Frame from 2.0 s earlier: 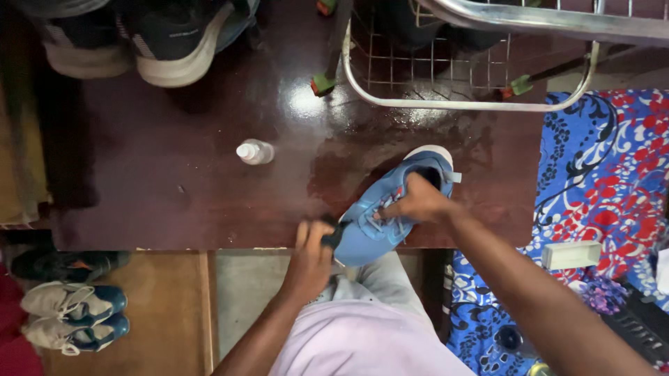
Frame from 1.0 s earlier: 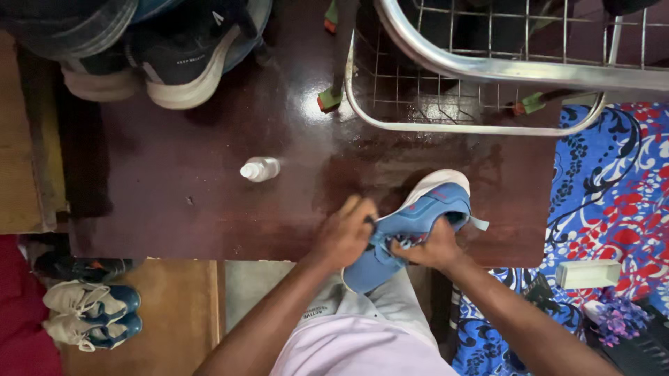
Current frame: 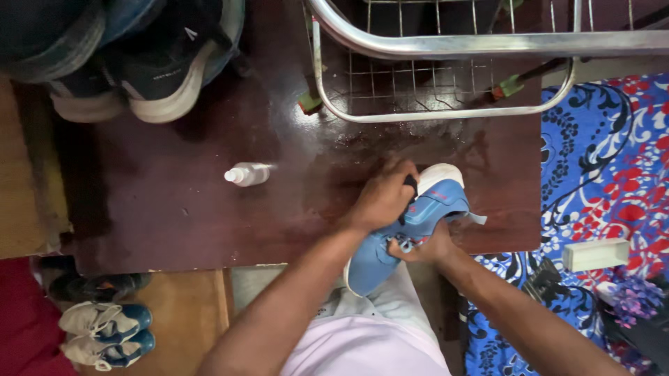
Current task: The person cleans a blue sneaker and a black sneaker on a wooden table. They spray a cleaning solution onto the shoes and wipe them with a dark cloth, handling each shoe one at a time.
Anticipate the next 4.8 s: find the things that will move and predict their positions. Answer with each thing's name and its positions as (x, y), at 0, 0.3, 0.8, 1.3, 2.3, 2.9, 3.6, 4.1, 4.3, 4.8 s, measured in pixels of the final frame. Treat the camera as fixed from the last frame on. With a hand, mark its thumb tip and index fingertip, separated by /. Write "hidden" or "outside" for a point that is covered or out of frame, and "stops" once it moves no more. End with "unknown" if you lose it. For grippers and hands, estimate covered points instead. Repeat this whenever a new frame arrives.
blue sneaker with white sole: (406, 226) (408, 226) (405, 231) (410, 222) (410, 216) (395, 216) (423, 205) (437, 207) (437, 201) (455, 195)
black cloth: (409, 188) (368, 237) (457, 193) (417, 214) (461, 171) (345, 237) (385, 237) (403, 217) (408, 212) (460, 262)
left hand: (407, 188)/(412, 179) (361, 241)/(366, 230) (452, 190)/(460, 163) (414, 204)/(415, 183) (451, 156)/(465, 139) (341, 246)/(339, 233) (384, 257)/(383, 231) (408, 233)/(393, 202) (412, 232)/(397, 202) (463, 285)/(456, 252)
right hand: (394, 244)/(398, 216) (395, 244)/(392, 226) (388, 246)/(392, 210) (390, 244)/(400, 204) (384, 240)/(391, 204) (374, 223)/(394, 213) (428, 197)/(427, 203) (421, 211)/(418, 209) (427, 206)/(428, 205) (464, 190)/(449, 197)

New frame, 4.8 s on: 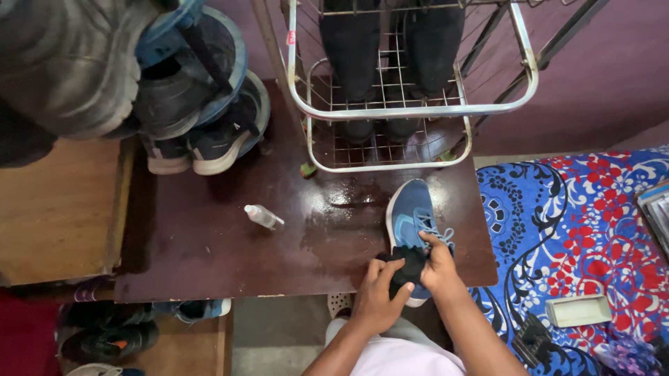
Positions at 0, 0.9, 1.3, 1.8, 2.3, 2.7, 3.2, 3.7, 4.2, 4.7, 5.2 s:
blue sneaker with white sole: (414, 238) (411, 232) (404, 237) (407, 232) (403, 224) (393, 235) (409, 233) (425, 240) (427, 242) (428, 248) (423, 241)
black cloth: (405, 268) (412, 245) (393, 208) (403, 242) (397, 228) (386, 208) (400, 238) (417, 205) (415, 273) (428, 227) (413, 276)
left hand: (408, 286)/(401, 261) (417, 261)/(412, 246) (392, 215)/(386, 201) (412, 259)/(411, 247) (412, 241)/(409, 227) (382, 210)/(379, 201) (401, 249)/(397, 238) (414, 218)/(412, 207) (407, 289)/(408, 275) (420, 233)/(418, 222) (409, 293)/(406, 280)
right hand: (419, 233)/(410, 240) (420, 232)/(403, 237) (420, 227)/(408, 223) (436, 229)/(411, 227) (429, 221)/(406, 220) (406, 220)/(396, 220) (437, 226)/(416, 226) (441, 229)/(422, 229) (437, 240)/(425, 239) (436, 242)/(421, 243) (427, 236)/(415, 238)

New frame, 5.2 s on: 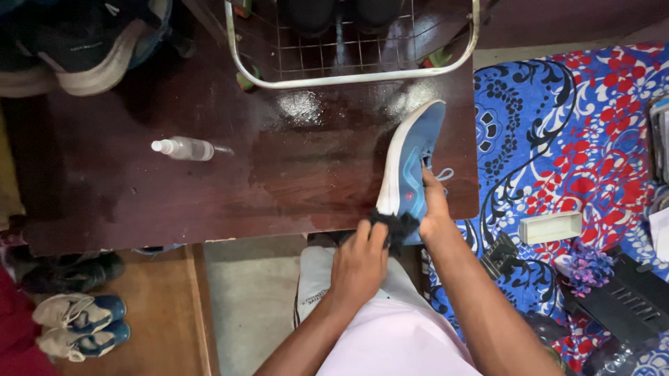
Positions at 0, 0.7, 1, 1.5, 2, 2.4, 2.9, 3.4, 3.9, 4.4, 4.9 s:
blue sneaker with white sole: (411, 170) (409, 165) (402, 167) (391, 163) (371, 169) (371, 162) (373, 168) (415, 162) (421, 157) (427, 156) (435, 162)
black cloth: (394, 227) (401, 184) (399, 225) (380, 161) (347, 123) (364, 187) (352, 153) (376, 216) (335, 176) (360, 145) (361, 155)
left hand: (388, 246)/(385, 231) (397, 195)/(387, 173) (402, 246)/(397, 239) (379, 167)/(376, 155) (350, 132)/(341, 118) (363, 205)/(368, 185) (351, 171)/(349, 149) (388, 241)/(374, 204) (351, 189)/(319, 170) (352, 143)/(339, 142) (360, 159)/(350, 152)
right hand: (417, 163)/(401, 166) (417, 158)/(394, 163) (412, 157)/(398, 162) (401, 151)/(374, 152) (381, 154)/(358, 154) (387, 150)/(358, 162) (381, 154)/(363, 154) (433, 158)/(414, 156) (370, 218)/(389, 181) (371, 166)/(385, 176) (382, 174)/(388, 190)

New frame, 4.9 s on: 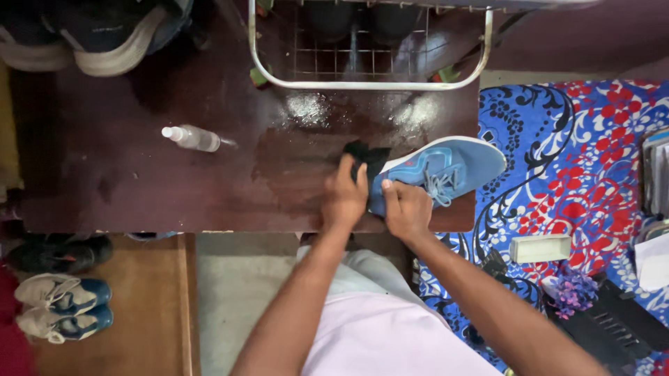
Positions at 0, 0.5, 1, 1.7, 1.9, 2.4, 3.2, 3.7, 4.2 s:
blue sneaker with white sole: (437, 174) (436, 177) (442, 177) (437, 179) (437, 178) (437, 177) (434, 201) (440, 208) (435, 203)
black cloth: (366, 162) (368, 184) (426, 146) (393, 171) (428, 148) (365, 196) (379, 150) (400, 146) (395, 170)
left hand: (365, 166)/(355, 158) (372, 196)/(363, 193) (425, 157)/(421, 142) (391, 176)/(387, 167) (425, 149)/(427, 141) (362, 202)/(359, 193) (371, 148)/(364, 141) (396, 149)/(395, 142) (395, 171)/(389, 169)
right hand: (386, 182)/(390, 198) (389, 193)/(392, 211) (390, 202)/(391, 202) (386, 208)/(386, 198) (385, 206)/(387, 198) (386, 206)/(386, 193) (409, 160)/(399, 172) (413, 163)/(396, 163) (389, 172)/(393, 175)

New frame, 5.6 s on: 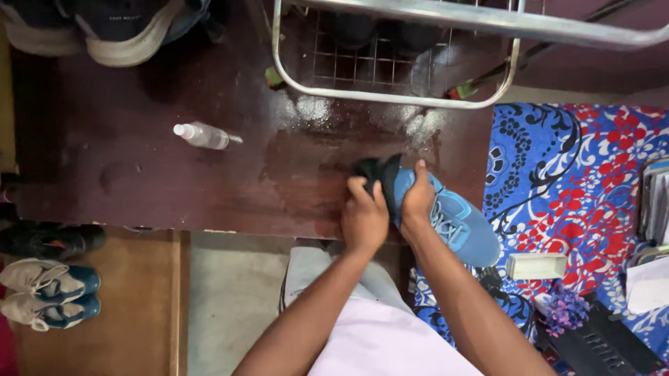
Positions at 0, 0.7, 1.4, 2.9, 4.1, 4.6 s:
blue sneaker with white sole: (441, 215) (417, 218) (396, 211) (411, 200) (404, 198) (400, 196)
black cloth: (378, 178) (400, 146) (378, 200) (408, 201) (377, 226) (420, 162)
left hand: (379, 186)/(363, 182) (396, 151)/(384, 142) (376, 211)/(363, 184) (398, 216)/(400, 191) (368, 230)/(363, 214) (418, 154)/(419, 136)
right hand: (423, 162)/(402, 174) (451, 157)/(435, 177) (423, 174)/(418, 165) (436, 177)/(429, 181) (427, 176)/(421, 180) (432, 158)/(415, 167)

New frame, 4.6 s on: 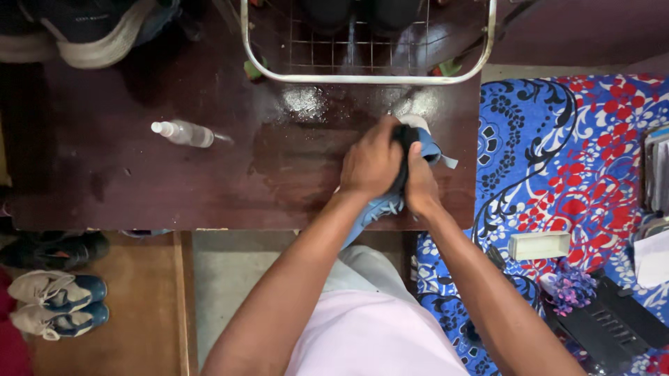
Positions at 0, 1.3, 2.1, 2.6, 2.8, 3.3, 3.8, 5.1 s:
blue sneaker with white sole: (389, 188) (357, 188) (354, 179) (377, 191) (381, 197) (385, 190) (374, 193) (371, 192)
black cloth: (402, 151) (347, 167) (308, 174) (310, 240) (312, 238) (347, 217) (353, 189) (413, 136)
left hand: (400, 143)/(399, 125) (354, 184)/(347, 166) (317, 194)/(312, 176) (305, 235)/(305, 219) (304, 240)/(300, 224) (344, 217)/(347, 200) (347, 201)/(346, 178) (410, 135)/(412, 114)
right hand: (416, 147)/(402, 158) (366, 158)/(368, 174) (364, 149)/(370, 171) (409, 176)/(397, 190) (410, 183)/(401, 200) (392, 180)/(393, 200) (382, 170)/(391, 197) (381, 174)/(393, 185)

